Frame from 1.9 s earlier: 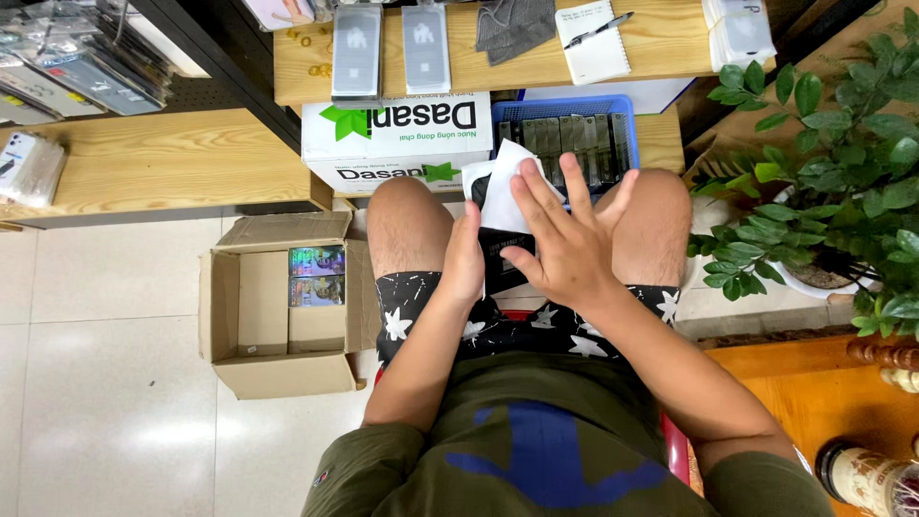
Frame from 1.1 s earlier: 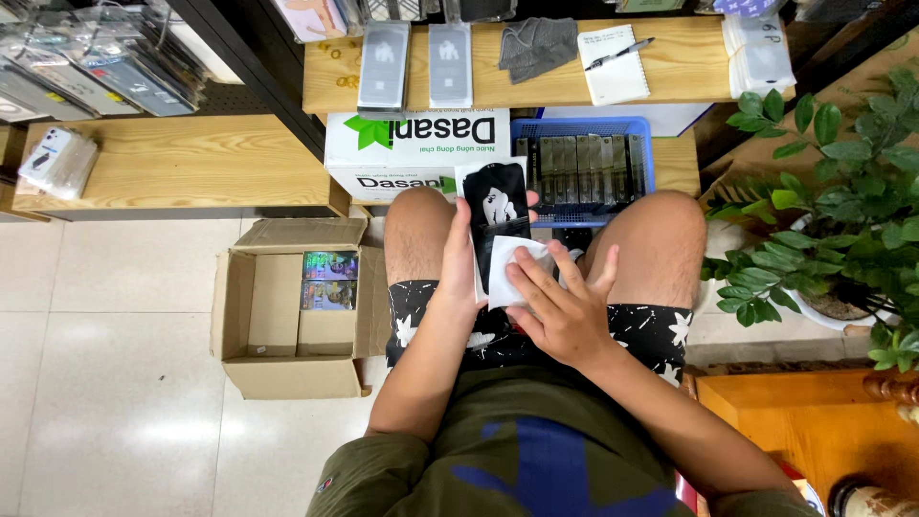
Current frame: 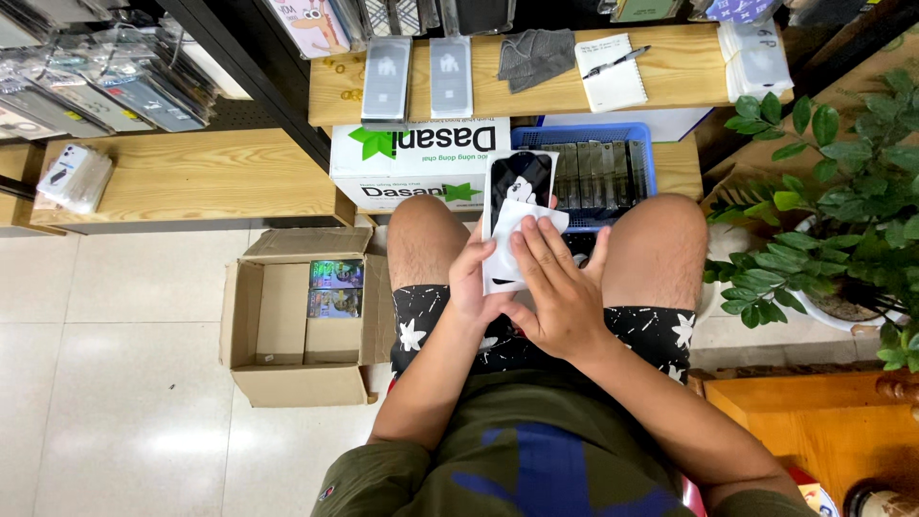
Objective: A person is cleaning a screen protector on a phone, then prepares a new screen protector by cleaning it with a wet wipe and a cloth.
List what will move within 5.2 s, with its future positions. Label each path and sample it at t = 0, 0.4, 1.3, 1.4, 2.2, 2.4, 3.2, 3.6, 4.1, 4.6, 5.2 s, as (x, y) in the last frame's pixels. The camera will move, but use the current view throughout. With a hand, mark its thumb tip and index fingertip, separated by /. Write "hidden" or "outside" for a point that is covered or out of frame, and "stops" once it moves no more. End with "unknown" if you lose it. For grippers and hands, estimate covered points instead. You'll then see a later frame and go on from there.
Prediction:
black glass screen protector: (518, 213) (522, 216) (511, 211) (512, 217) (500, 202) (509, 209) (507, 208) (506, 207) (527, 225) (509, 229) (498, 221)
white cleaning wipe: (517, 238) (525, 200) (517, 219) (520, 185) (501, 262) (512, 234) (496, 265) (499, 270) (518, 215) (498, 256) (505, 279)
white protective sleeve: (513, 224) (515, 224) (506, 218) (507, 222) (497, 206) (506, 215) (504, 214) (504, 211) (525, 229) (521, 219) (506, 218)
left hand: (496, 238)/(513, 194) (500, 235)/(512, 205) (485, 232)/(495, 208) (490, 231)/(498, 211) (482, 216)/(497, 197) (486, 228)/(497, 205) (450, 216)/(505, 204) (474, 222)/(524, 206) (468, 219)/(529, 210) (469, 220)/(526, 220) (463, 216)/(520, 211)
right hand: (498, 308)/(512, 236) (506, 267)/(526, 188) (504, 288)/(513, 214) (507, 255)/(523, 177) (495, 330)/(492, 263) (502, 297)/(506, 226) (489, 334)/(478, 270) (511, 334)/(497, 274) (507, 285)/(502, 212) (490, 341)/(483, 265) (506, 356)/(495, 291)

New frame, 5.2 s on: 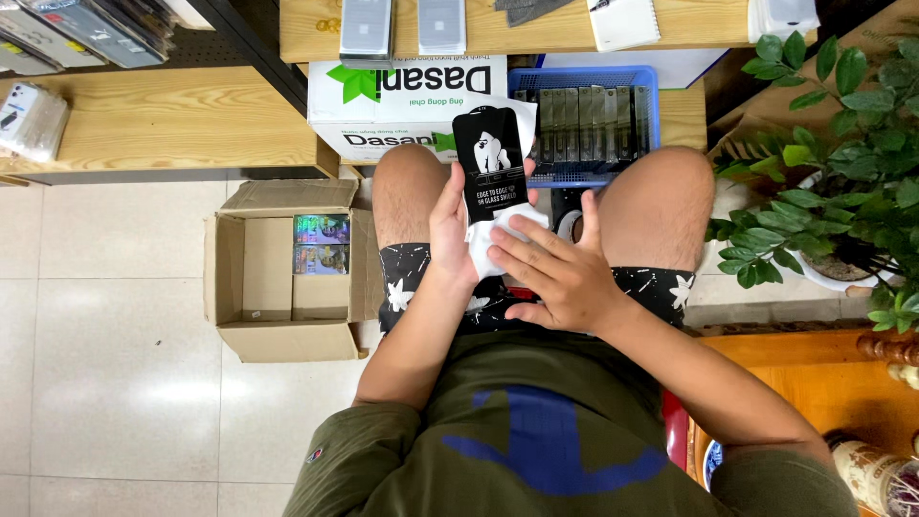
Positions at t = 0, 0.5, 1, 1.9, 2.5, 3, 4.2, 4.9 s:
black glass screen protector: (492, 174) (490, 173) (508, 192) (521, 183) (512, 188) (513, 204) (512, 154) (505, 152)
white cleaning wipe: (500, 238) (509, 233) (512, 170) (512, 171) (490, 160) (512, 165) (517, 203) (503, 222)
white protective sleeve: (501, 171) (497, 165) (519, 170) (524, 165) (527, 171) (526, 176) (516, 160) (515, 160)
left hand: (454, 169)/(517, 164) (453, 169)/(513, 146) (473, 169)/(522, 160) (492, 180)/(511, 142) (474, 192)/(517, 162) (468, 180)/(519, 162) (479, 187)/(516, 170) (472, 182)/(541, 160)
right hand: (499, 320)/(488, 251) (506, 305)/(509, 233) (495, 238)/(513, 160) (500, 252)/(498, 169) (487, 248)/(486, 157) (501, 240)/(509, 152) (502, 226)/(500, 199) (478, 280)/(480, 225)

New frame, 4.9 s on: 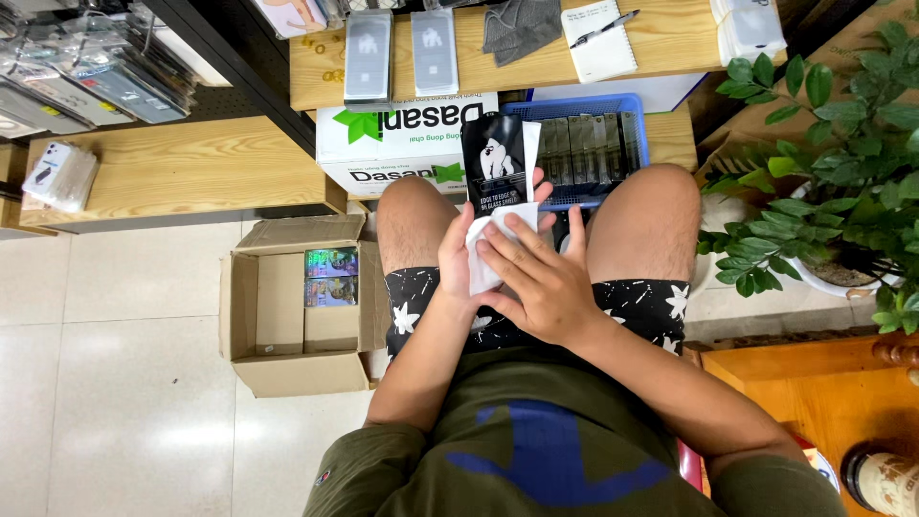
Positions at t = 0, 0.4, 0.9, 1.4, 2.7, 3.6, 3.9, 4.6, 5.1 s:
black glass screen protector: (495, 178) (486, 173) (485, 175) (509, 187) (526, 199) (522, 202) (519, 204) (496, 173) (510, 207)
white cleaning wipe: (497, 241) (500, 247) (510, 238) (522, 207) (508, 160) (526, 161) (512, 164) (493, 228) (505, 156)
white protective sleeve: (505, 185) (496, 181) (494, 184) (513, 199) (521, 208) (516, 208) (516, 207) (489, 185) (506, 214)
left hand: (467, 207)/(529, 184) (463, 206)/(509, 172) (463, 203)/(497, 165) (484, 209)/(502, 180) (503, 221)/(513, 184) (501, 218)/(516, 174) (493, 214)/(510, 172) (452, 190)/(506, 176) (483, 205)/(504, 177)
right hand: (476, 296)/(475, 245) (485, 297)/(483, 249) (495, 289)/(497, 242) (505, 259)/(510, 202) (499, 217)/(509, 138) (522, 214)/(537, 135) (503, 226)/(513, 144) (485, 306)/(476, 248) (487, 226)/(490, 152)

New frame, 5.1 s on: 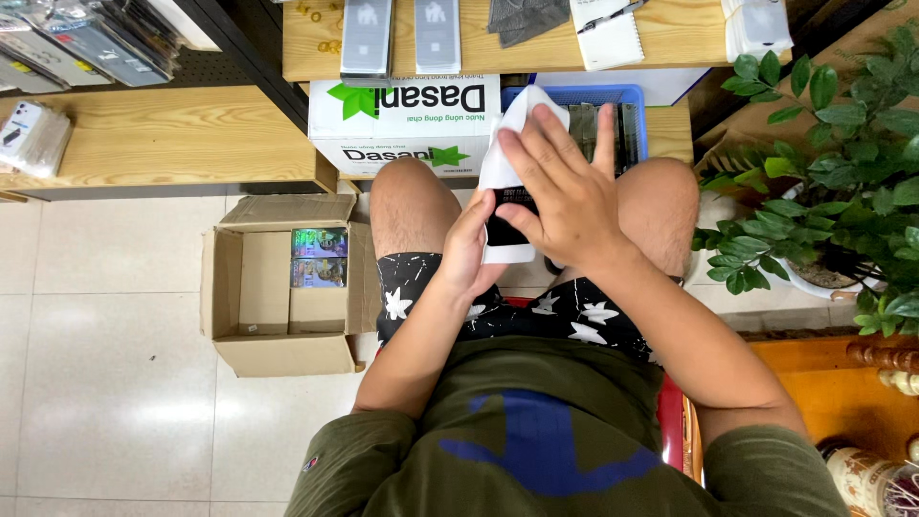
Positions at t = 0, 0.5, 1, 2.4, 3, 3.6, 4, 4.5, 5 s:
black glass screen protector: (514, 194) (508, 162) (500, 160) (492, 147) (489, 150) (524, 194) (522, 206) (524, 207) (491, 183)
white cleaning wipe: (515, 139) (502, 210) (516, 216) (506, 221) (498, 222) (531, 153) (524, 175) (527, 159) (495, 216)
white protective sleeve: (510, 201) (505, 174) (503, 175) (494, 162) (489, 163) (519, 201) (527, 183) (529, 185) (496, 167)
left hand: (487, 190)/(509, 162) (468, 177)/(511, 158) (472, 183)/(492, 155) (471, 181)/(482, 149) (468, 188)/(477, 149) (494, 202)/(511, 160) (483, 199)/(513, 177) (485, 192)/(527, 189) (455, 170)/(506, 160)
right hand: (493, 212)/(499, 134) (490, 292)/(481, 229) (508, 281)/(507, 219) (483, 283)/(488, 227) (489, 273)/(494, 216) (510, 221)/(523, 144) (495, 250)/(503, 178) (505, 238)/(520, 158) (470, 285)/(476, 224)

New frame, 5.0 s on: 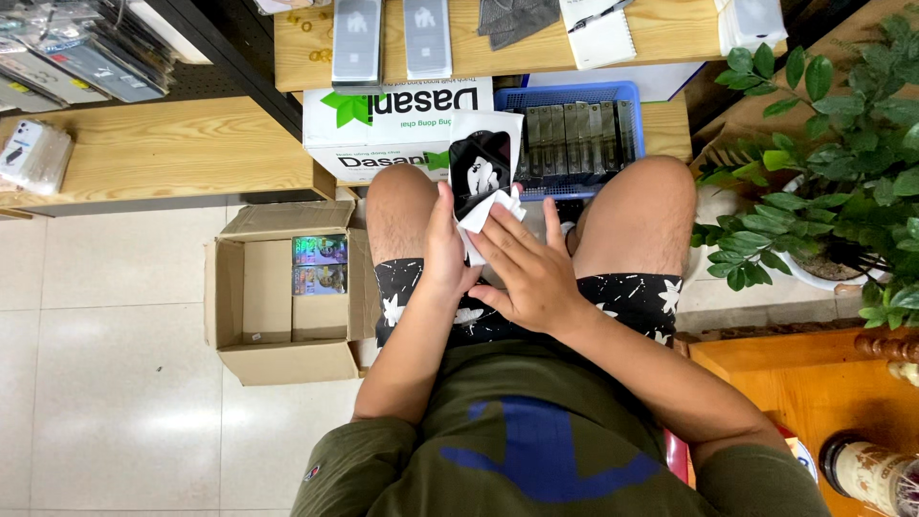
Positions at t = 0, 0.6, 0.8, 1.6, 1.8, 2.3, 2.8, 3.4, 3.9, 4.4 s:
black glass screen protector: (482, 190) (486, 191) (502, 204) (479, 183) (467, 182) (458, 180) (457, 181) (509, 201) (508, 203) (462, 171)
white cleaning wipe: (487, 223) (497, 220) (505, 173) (480, 237) (484, 241) (489, 240) (493, 239) (510, 171) (510, 168) (480, 231)
white protective sleeve: (487, 174) (489, 172) (508, 181) (480, 170) (466, 169) (456, 164) (458, 170) (519, 186) (513, 185) (469, 166)
left hand: (445, 178)/(497, 166) (447, 183)/(509, 164) (469, 194)/(508, 184) (446, 179)/(485, 153) (435, 177)/(473, 149) (426, 178)/(474, 146) (422, 181)/(474, 149) (472, 194)/(521, 190) (476, 192)/(508, 175) (428, 177)/(492, 151)
right hand: (465, 293)/(469, 232) (475, 294)/(478, 231) (477, 249)/(485, 182) (468, 305)/(463, 248) (476, 311)/(469, 262) (490, 304)/(486, 253) (489, 306)/(489, 253) (488, 254)/(488, 181) (489, 240)/(493, 170) (476, 276)/(472, 246)

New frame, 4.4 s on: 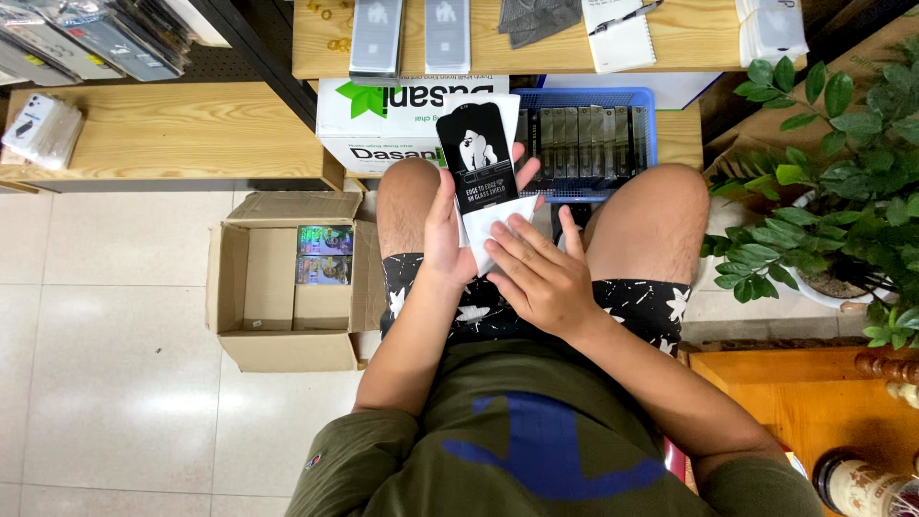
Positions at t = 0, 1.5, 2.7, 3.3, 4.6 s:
black glass screen protector: (478, 168) (469, 178) (478, 165) (526, 164) (590, 122)
white cleaning wipe: (494, 230) (537, 214) (565, 129) stops
white protective sleeve: (485, 164) (474, 175) (469, 156) (460, 154) (516, 225)
left hand: (444, 172)/(509, 150) (435, 175)/(486, 149) (455, 159)/(479, 143) (459, 161)/(446, 147) (523, 203)/(520, 184)
right hand: (486, 275)/(485, 244) (557, 210)/(547, 200) (527, 100)/(513, 94) (575, 124)/(516, 126) (651, 84)/(570, 97)

